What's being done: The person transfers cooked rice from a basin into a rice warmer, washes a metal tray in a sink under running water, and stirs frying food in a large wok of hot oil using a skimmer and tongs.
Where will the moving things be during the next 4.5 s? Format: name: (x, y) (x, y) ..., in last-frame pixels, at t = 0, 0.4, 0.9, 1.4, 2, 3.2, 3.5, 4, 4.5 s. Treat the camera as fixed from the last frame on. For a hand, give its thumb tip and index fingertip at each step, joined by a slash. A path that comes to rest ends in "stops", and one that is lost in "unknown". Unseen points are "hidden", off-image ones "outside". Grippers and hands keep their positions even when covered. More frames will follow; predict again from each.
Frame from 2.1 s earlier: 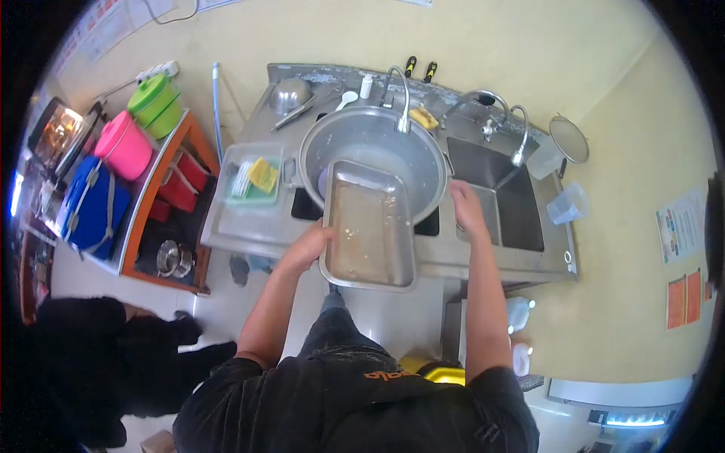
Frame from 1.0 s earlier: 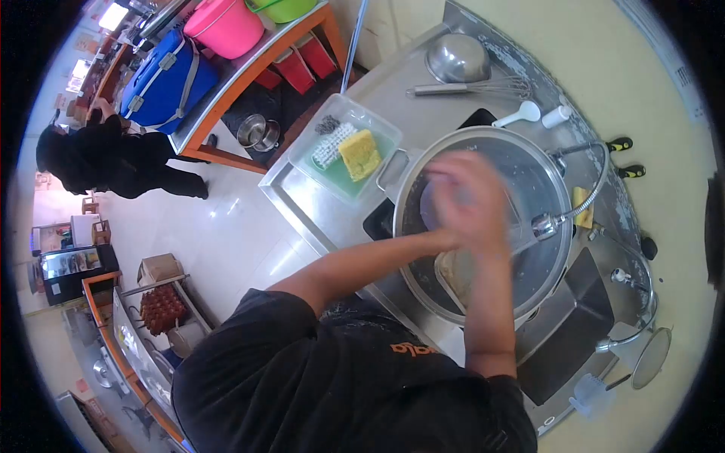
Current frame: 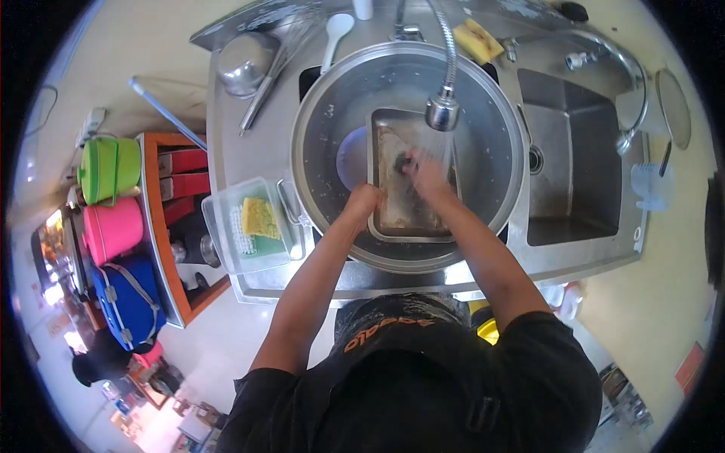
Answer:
rectangular steel tray: (412, 176) (420, 174) (405, 141) (426, 157) (407, 166) (410, 157) (412, 150) (409, 152) (425, 177)
steel wool scrubber: (403, 163) (403, 173) hidden hidden hidden hidden hidden (378, 157) (406, 109)
left hand: (380, 197)/(383, 195) (387, 195)/(395, 187) (382, 178)/(386, 164) (396, 187)/(400, 175) (385, 192)/(388, 178) (376, 181)/(385, 164) (380, 178)/(390, 161) (372, 175)/(379, 166) (388, 178)/(397, 165)
right hand: (406, 162)/(409, 151) (395, 185)/(392, 178) (418, 167)/(416, 158) (413, 145)/(415, 142) (414, 125)/(417, 124) (433, 161)/(434, 150) (430, 153)/(429, 147) (384, 165)/(381, 158) (406, 119)/(408, 108)

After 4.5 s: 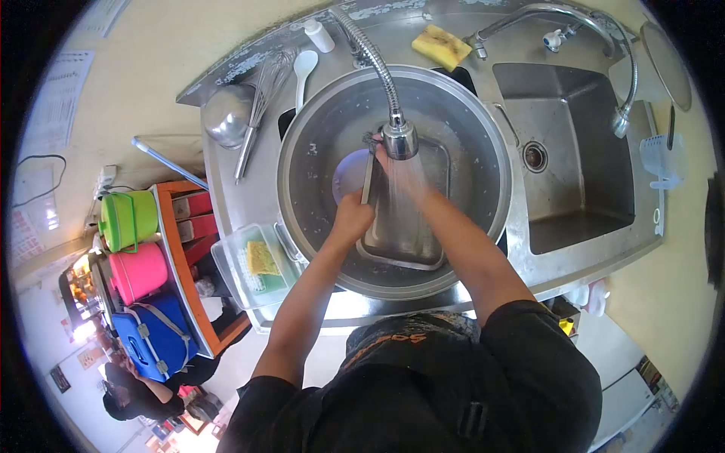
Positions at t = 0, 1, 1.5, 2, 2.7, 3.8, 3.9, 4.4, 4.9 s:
rectangular steel tray: (406, 204) (405, 192) (419, 191) (446, 182) (356, 243) (167, 256) (182, 254) (256, 232) (255, 212)
steel wool scrubber: (370, 140) (435, 190) (461, 186) (473, 197) (449, 220) hidden hidden hidden hidden
left hand: (366, 211)/(376, 196) (366, 221)/(378, 204) (372, 208)/(379, 194) (415, 209)/(408, 202) (325, 273)/(320, 270) (193, 320)/(180, 304) (201, 311)/(192, 303) (270, 305)/(265, 292) (314, 302)/(318, 313)
right hand: (374, 150)/(374, 138) (439, 199)/(440, 191) (454, 186)/(463, 176) (466, 194)/(474, 186) (448, 233)/(452, 205) (271, 293)/(278, 276) (303, 295)/(313, 281) (374, 51)/(382, 37) (370, 27)/(376, 18)

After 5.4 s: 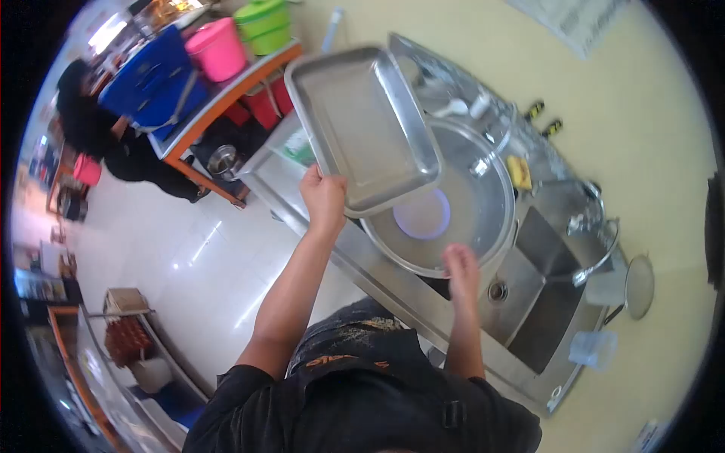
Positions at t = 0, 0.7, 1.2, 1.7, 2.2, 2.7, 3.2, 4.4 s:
rectangular steel tray: (362, 129) (118, 409) outside outside outside outside outside hidden
left hand: (339, 182)/(337, 178) (152, 435)/(158, 428) outside outside outside outside outside unknown
right hand: (450, 249)/(448, 249) (125, 378)/(128, 368) outside outside outside unknown

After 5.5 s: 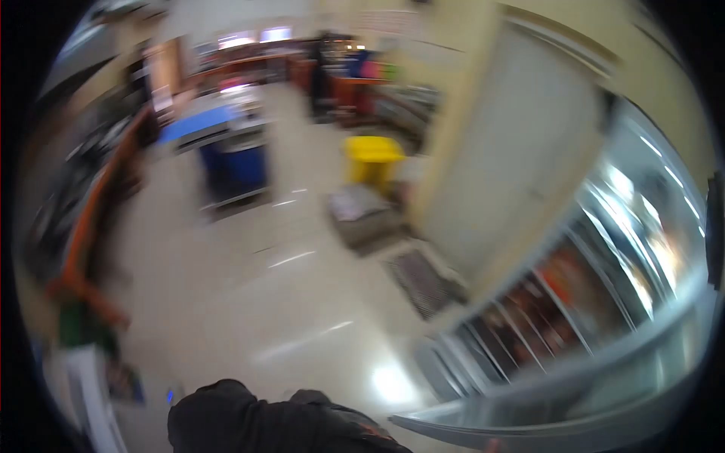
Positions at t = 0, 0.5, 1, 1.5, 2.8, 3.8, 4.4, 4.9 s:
glass refrigerator door: (589, 396) hidden hidden hidden hidden hidden (131, 220) (131, 220)
long-handled mesh skimmer: hidden hidden hidden (59, 204) (59, 204) (59, 204) (59, 204) (56, 183)
left hand: (227, 382)/(225, 386) (187, 356)/(190, 359) (159, 304)/(162, 305) unknown
right hand: (474, 447)/(490, 436) (296, 290)/(302, 282) (180, 192)/(181, 191) unknown

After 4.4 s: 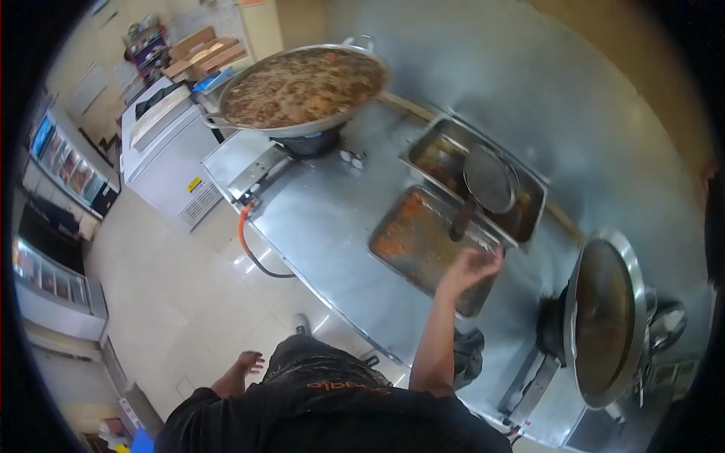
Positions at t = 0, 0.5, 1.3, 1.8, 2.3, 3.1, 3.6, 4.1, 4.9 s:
long-handled mesh skimmer: (489, 179) (517, 167) (356, 2) (326, 36) (384, 54) (398, 91) (393, 90) (398, 97) (416, 106)
left hand: (261, 355)/(263, 357) (215, 346)/(219, 347) (188, 244)/(193, 248) (178, 237)/(183, 240) (200, 266)/(204, 270) (199, 276)/(203, 280) (205, 278)/(209, 283) (202, 267)/(205, 269) (206, 275)/(210, 277)
right hand: (475, 251)/(498, 253) (588, 143)/(565, 133) unknown

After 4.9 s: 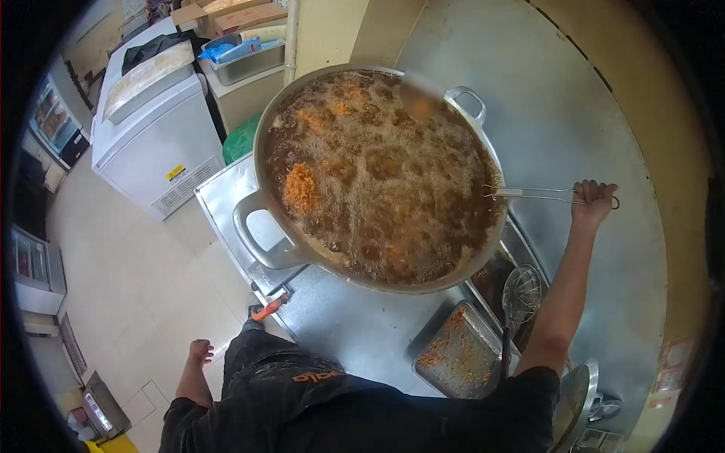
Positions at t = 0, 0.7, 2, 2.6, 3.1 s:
long-handled mesh skimmer: (481, 193) (468, 193) (475, 174) (403, 142) (305, 174)
left hand: (207, 344)/(210, 343) (212, 353)/(215, 353) (208, 350)/(212, 350) (191, 352)/(196, 351) (209, 361)/(208, 356)
right hand: (619, 183)/(604, 198) (605, 194)/(587, 208) (675, 225)/(654, 238) outside unknown

